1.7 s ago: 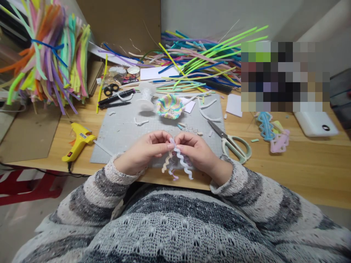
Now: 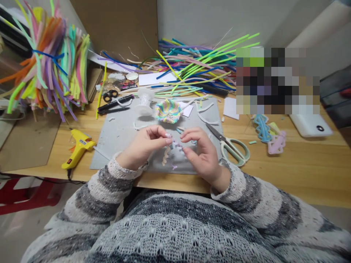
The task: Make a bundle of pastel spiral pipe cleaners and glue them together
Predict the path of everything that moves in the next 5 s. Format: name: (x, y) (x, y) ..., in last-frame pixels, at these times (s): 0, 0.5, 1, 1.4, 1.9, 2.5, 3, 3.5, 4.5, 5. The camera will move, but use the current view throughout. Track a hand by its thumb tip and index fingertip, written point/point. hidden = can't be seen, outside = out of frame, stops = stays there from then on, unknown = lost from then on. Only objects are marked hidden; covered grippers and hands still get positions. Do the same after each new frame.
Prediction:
left hand: (175, 142)/(167, 139) (176, 143)/(171, 139) (175, 144)/(170, 135) (172, 144)/(168, 134) (164, 138)/(171, 139) (161, 132)/(154, 140) (169, 144)/(155, 146) (166, 141)/(157, 145) (172, 142)/(167, 138) (170, 140)/(167, 143)
right hand: (184, 148)/(182, 144) (176, 147)/(177, 144) (175, 149)/(177, 144) (175, 148)/(178, 144) (176, 147)/(179, 143) (178, 145)/(180, 141) (176, 147)/(179, 143) (174, 150)/(177, 145) (177, 148)/(180, 145) (177, 147)/(180, 145)

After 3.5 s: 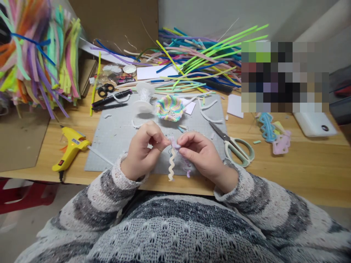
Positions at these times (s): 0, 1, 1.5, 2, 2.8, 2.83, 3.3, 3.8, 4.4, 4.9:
bundle of pastel spiral pipe cleaners: (177, 154) (178, 154) (177, 153) (178, 153) (176, 167) (176, 168) (185, 151) (176, 153) (174, 154) (176, 156)
left hand: (168, 142)/(159, 146) (175, 143)/(170, 138) (173, 141)/(170, 144) (166, 142)/(164, 142) (166, 138)/(162, 139) (166, 137)/(162, 138) (156, 132)/(163, 126) (177, 143)/(175, 141) (178, 144)/(174, 142) (179, 145)/(176, 144)
right hand: (178, 151)/(181, 145) (181, 149)/(184, 145) (181, 148)/(184, 146) (180, 149)/(184, 146) (174, 159)/(170, 155) (175, 160)/(171, 155) (186, 141)/(185, 135) (179, 149)/(182, 146) (179, 149)/(180, 150) (180, 147)/(183, 151)

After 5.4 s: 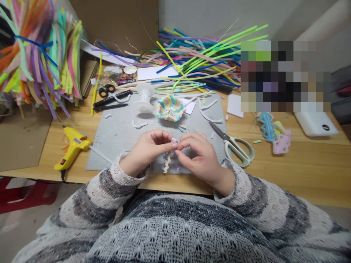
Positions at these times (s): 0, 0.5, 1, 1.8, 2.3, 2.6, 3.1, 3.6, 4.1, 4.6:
bundle of pastel spiral pipe cleaners: (172, 155) (178, 150) (181, 149) (187, 143) (181, 151) (181, 151) (180, 162) (190, 149) stops
left hand: (179, 146)/(174, 143) (178, 146)/(181, 142) (178, 150)/(178, 134) (168, 133)/(170, 133) (168, 131)/(158, 132) (177, 142)/(175, 141) (167, 132)/(165, 134) (152, 124)/(154, 123) (144, 120)/(141, 118) (148, 127)/(146, 113)
right hand: (177, 152)/(179, 154) (177, 150)/(174, 143) (182, 143)/(182, 140) (190, 131)/(188, 130) (182, 141)/(180, 140) (181, 142)/(180, 142) (178, 153)/(175, 153) (190, 137)/(185, 142) (189, 136)/(183, 138) (188, 137)/(183, 139)

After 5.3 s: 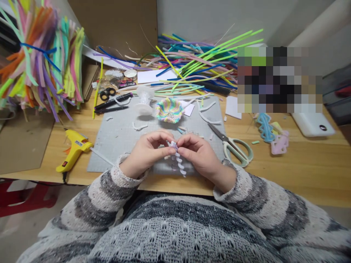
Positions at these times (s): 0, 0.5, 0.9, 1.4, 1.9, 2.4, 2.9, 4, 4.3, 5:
bundle of pastel spiral pipe cleaners: (176, 156) (176, 155) (176, 157) (175, 157) (170, 149) (170, 156) (173, 157) (169, 151) (168, 146) (172, 144)
left hand: (178, 151)/(175, 145) (180, 154)/(176, 149) (181, 157)/(175, 154) (178, 151)/(173, 149) (171, 139)/(168, 139) (176, 145)/(172, 144) (175, 143)/(176, 144) (175, 146)/(166, 143) (174, 143)/(165, 140) (176, 143)/(170, 140)
right hand: (176, 151)/(178, 147) (178, 152)/(179, 152) (177, 155)/(179, 156) (180, 152)/(182, 150) (182, 144)/(182, 141) (173, 153)/(174, 151) (176, 151)/(174, 149) (175, 150)/(175, 149) (182, 142)/(180, 137) (184, 139)/(181, 137)

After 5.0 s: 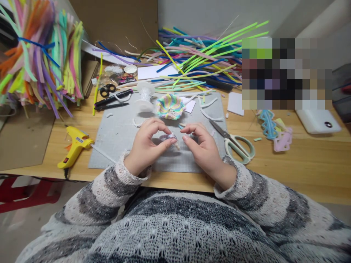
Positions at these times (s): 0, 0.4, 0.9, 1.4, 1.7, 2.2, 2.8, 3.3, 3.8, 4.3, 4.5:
bundle of pastel spiral pipe cleaners: (172, 141) (169, 141) (166, 137) (170, 136) (171, 136) (172, 135) (161, 142) stops
left hand: (177, 140)/(170, 136) (170, 133)/(167, 131) (167, 133)/(166, 130) (163, 129)/(164, 126) (148, 119)/(148, 131) (172, 143)/(165, 143) (152, 138)/(150, 138) (155, 134)/(152, 133) (152, 133)/(150, 130) (133, 130)/(133, 129) (133, 133)/(134, 132)
right hand: (185, 136)/(182, 134) (186, 136)/(183, 134) (186, 136)/(183, 135) (188, 134)/(185, 131) (211, 115)/(210, 110) (204, 116)/(203, 112) (203, 116)/(201, 114) (209, 114)/(206, 112) (190, 127)/(189, 127) (188, 133)/(190, 132) (188, 134)/(189, 134)

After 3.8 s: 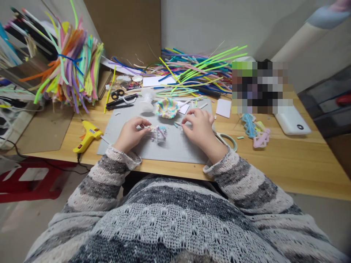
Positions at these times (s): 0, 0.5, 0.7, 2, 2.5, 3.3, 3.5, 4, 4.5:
bundle of pastel spiral pipe cleaners: (158, 134) (158, 134) (158, 134) (158, 134) (158, 134) (160, 134) (160, 135) (164, 145) (165, 146)
light blue spiral pipe cleaner: (180, 126) (179, 127) (179, 127) (165, 146) (165, 142) (170, 134) stops
left hand: (151, 128)/(150, 126) (136, 125)/(136, 124) (136, 127)/(136, 127) (159, 152)/(160, 152) (155, 142)/(157, 137) (161, 130)/(163, 126) (161, 129)/(162, 127) (166, 131)/(166, 130) (167, 131)/(166, 132)
right hand: (183, 124)/(183, 124) (181, 130)/(183, 129) (181, 131)/(183, 131) (163, 154)/(163, 153) (165, 147)/(165, 147) (171, 131)/(171, 130) (171, 132)/(171, 131) (172, 135)/(174, 135) (170, 136)/(172, 136)

